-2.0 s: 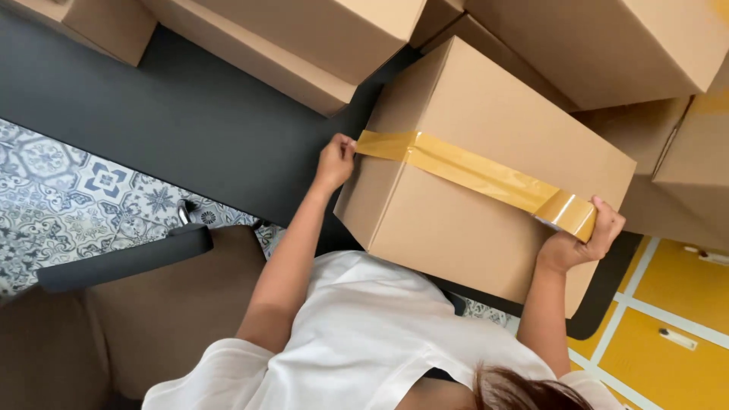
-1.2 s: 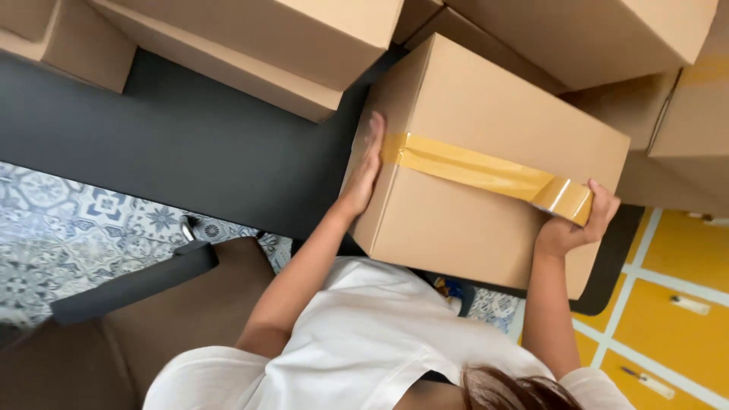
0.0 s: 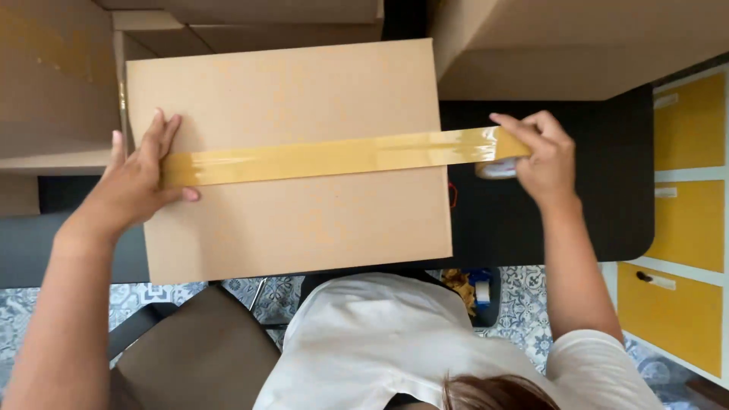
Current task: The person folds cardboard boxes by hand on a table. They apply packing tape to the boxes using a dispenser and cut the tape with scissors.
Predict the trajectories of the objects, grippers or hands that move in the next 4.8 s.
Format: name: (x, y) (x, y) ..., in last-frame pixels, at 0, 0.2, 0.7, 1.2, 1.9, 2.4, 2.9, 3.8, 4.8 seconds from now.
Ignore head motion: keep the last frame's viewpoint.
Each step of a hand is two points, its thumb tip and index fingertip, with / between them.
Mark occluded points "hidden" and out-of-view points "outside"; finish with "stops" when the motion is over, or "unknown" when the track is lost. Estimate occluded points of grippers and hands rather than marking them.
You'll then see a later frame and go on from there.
cardboard box: (290, 159) (290, 157) (306, 155) (284, 164) (239, 163) stops
roll of tan packing tape: (502, 151) (493, 154) (460, 165) (452, 197) (423, 197) (418, 200) (416, 200) (448, 203) (448, 209)
red-handled scissors: (452, 191) (452, 191) (452, 191) (452, 191) (452, 191) (463, 182) (451, 195) (412, 243) (416, 242)
left hand: (198, 195)/(170, 115) (201, 192)/(175, 116) (411, 200)/(365, 122) (421, 229)/(441, 160) (392, 202)/(401, 171) (451, 169)/(440, 129) (413, 208)/(405, 189) (446, 207)/(444, 208) (446, 210)/(445, 212)
right hand: (534, 152)/(497, 116) (521, 158)/(491, 121) (467, 153)/(455, 140) (459, 201)/(461, 180) (428, 189)/(425, 173) (450, 201)/(456, 187) (440, 212)/(449, 213) (412, 258)/(404, 254) (414, 260)/(409, 255)

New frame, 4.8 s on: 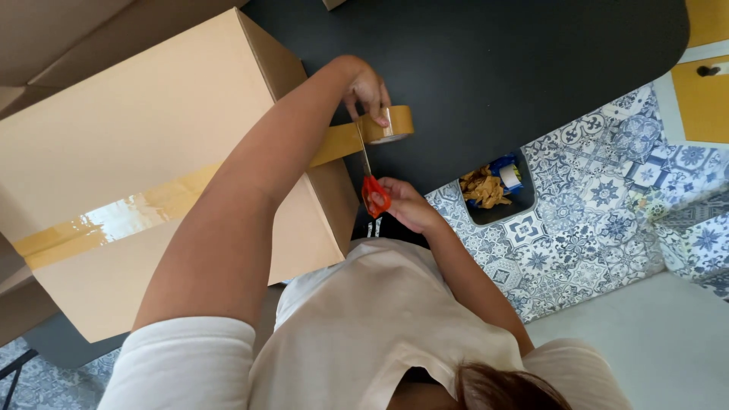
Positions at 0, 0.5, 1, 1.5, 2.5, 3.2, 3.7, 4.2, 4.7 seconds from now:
cardboard box: (177, 177) (177, 177) (177, 177) (177, 177) (177, 177) (190, 180) (196, 239) (166, 259) (147, 238)
roll of tan packing tape: (388, 123) (398, 107) (437, 51) (412, 64) (443, 91) (421, 122) stops
red-handled scissors: (370, 177) (381, 164) (376, 128) stops
left hand: (385, 127)/(392, 126) (397, 115)/(401, 104) (424, 72)/(428, 55) (411, 106)/(406, 80) (423, 102)/(384, 93) (52, 318)/(66, 313) outside/(47, 346) (121, 400)/outside (166, 379)/(97, 372)
right hand: (375, 196)/(371, 193) (387, 183)/(390, 180) (330, 186)/(320, 137) (436, 93)/(388, 102) (461, 75)/(485, 55) (238, 106)/(233, 123) (225, 140)/(215, 152) (241, 183)/(220, 179) (207, 245)/(205, 214)

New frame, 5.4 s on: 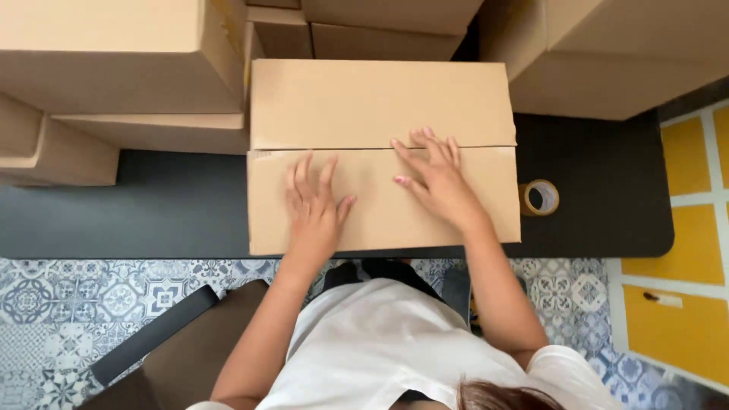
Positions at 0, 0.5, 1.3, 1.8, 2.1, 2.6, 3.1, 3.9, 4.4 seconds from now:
roll of tan packing tape: (539, 198) (539, 198) (546, 199) (420, 107) (371, 113) (353, 133) (351, 136) (337, 132) (325, 133)
left hand: (354, 200)/(334, 157) (381, 162)/(396, 134) (394, 159)/(406, 131) (378, 151)/(377, 131) (321, 147)/(306, 113) (312, 130)/(309, 133) (300, 128)/(306, 133) (271, 121)/(280, 120) (106, 167)/(106, 162)
right hand: (396, 181)/(391, 147) (521, 150)/(528, 143) (545, 204)/(553, 199) (468, 82)/(450, 81) (393, 80)/(385, 85) (375, 117)/(367, 115) (381, 127)/(374, 137) (331, 155)/(348, 123) (343, 141)/(357, 115)

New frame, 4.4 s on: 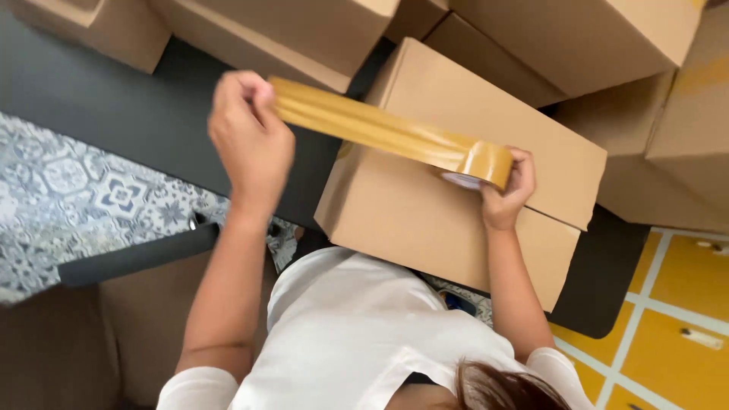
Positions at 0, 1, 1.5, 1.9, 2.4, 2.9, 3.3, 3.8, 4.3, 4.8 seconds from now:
cardboard box: (461, 177) (461, 177) (447, 175) (479, 179) (528, 191) (517, 190) (486, 179) (619, 221) (611, 221) (551, 202)
roll of tan packing tape: (478, 165) (490, 176) (491, 176) (495, 171) (640, 237) (625, 257) (590, 248) (577, 243) (562, 245) (583, 251)
left hand: (256, 101)/(265, 99) (333, 152)/(337, 153) (346, 148)/(352, 124) (424, 203)/(437, 101) (416, 187)/(466, 97) (430, 186)/(484, 108) (414, 176)/(468, 116) (611, 268)/(633, 221) (601, 269)/(639, 237) (566, 261)/(602, 227)
right hand: (482, 175)/(503, 155) (490, 173)/(504, 162) (497, 175)/(511, 166) (509, 179)/(519, 166) (659, 234)/(672, 226) (635, 262)/(644, 246) (592, 256)/(598, 238) (572, 240)/(582, 229) (555, 244)/(564, 232) (572, 251)/(587, 241)

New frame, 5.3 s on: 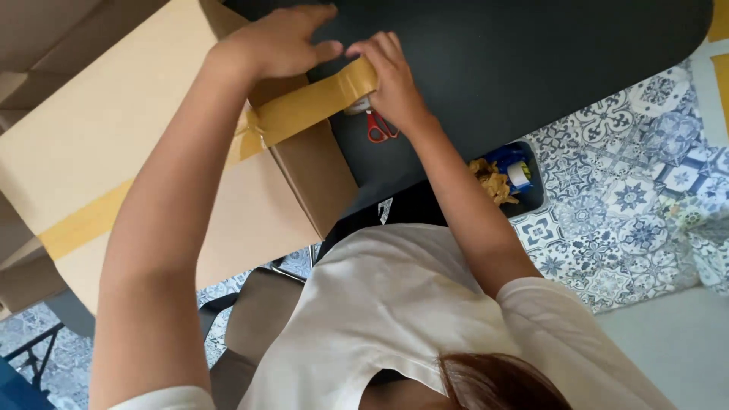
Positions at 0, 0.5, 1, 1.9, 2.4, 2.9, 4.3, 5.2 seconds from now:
roll of tan packing tape: (358, 84) (370, 82) (382, 90) (394, 87) (413, 81) (411, 76) (403, 61) (399, 56)
red-handled scissors: (377, 121) (377, 121) (373, 130) (405, 157) (391, 161) (395, 139) (356, 160) (380, 115)
left hand: (339, 47)/(331, 8) (367, 92)/(366, 89) (370, 101)/(374, 94) (407, 87)/(407, 102) (410, 90)/(413, 93) (411, 70)/(416, 78) (408, 69)/(407, 77) (403, 69)/(396, 73)
right hand: (355, 77)/(348, 57) (373, 73)/(370, 57) (363, 119)/(381, 111) (411, 183)/(405, 155) (401, 176)/(381, 167) (399, 156)/(385, 144) (356, 179)/(357, 162) (346, 119)/(344, 120)

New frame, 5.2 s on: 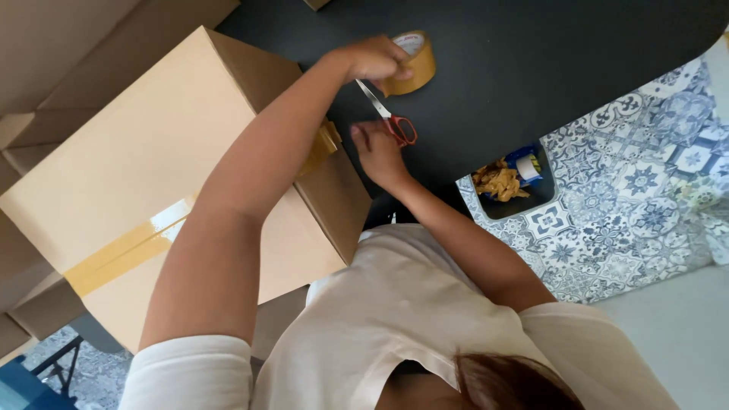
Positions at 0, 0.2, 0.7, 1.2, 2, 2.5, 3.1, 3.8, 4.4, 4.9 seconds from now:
cardboard box: (188, 188) (188, 188) (188, 188) (188, 188) (163, 212) (161, 209) (99, 328) (135, 270) (103, 298) (103, 260)
roll of tan packing tape: (407, 63) (401, 87) (394, 99) (386, 93) stops
left hand: (411, 76)/(404, 80) (399, 103)/(391, 104) (404, 92)/(408, 87) (401, 45)/(403, 47) (3, 273)/(2, 250) (70, 314)/(92, 289) (35, 408)/(53, 362) (84, 323)/(52, 306) (158, 321)/(118, 295) (149, 293)/(112, 263)
right hand: (355, 130)/(352, 130) (336, 145)/(333, 141) (333, 141)/(330, 139) (324, 136)/(338, 127) (323, 165)/(317, 147) (254, 188)/(260, 160) (224, 240)/(252, 206) (208, 244)/(205, 184) (164, 302)/(132, 276) (163, 266)/(138, 252)

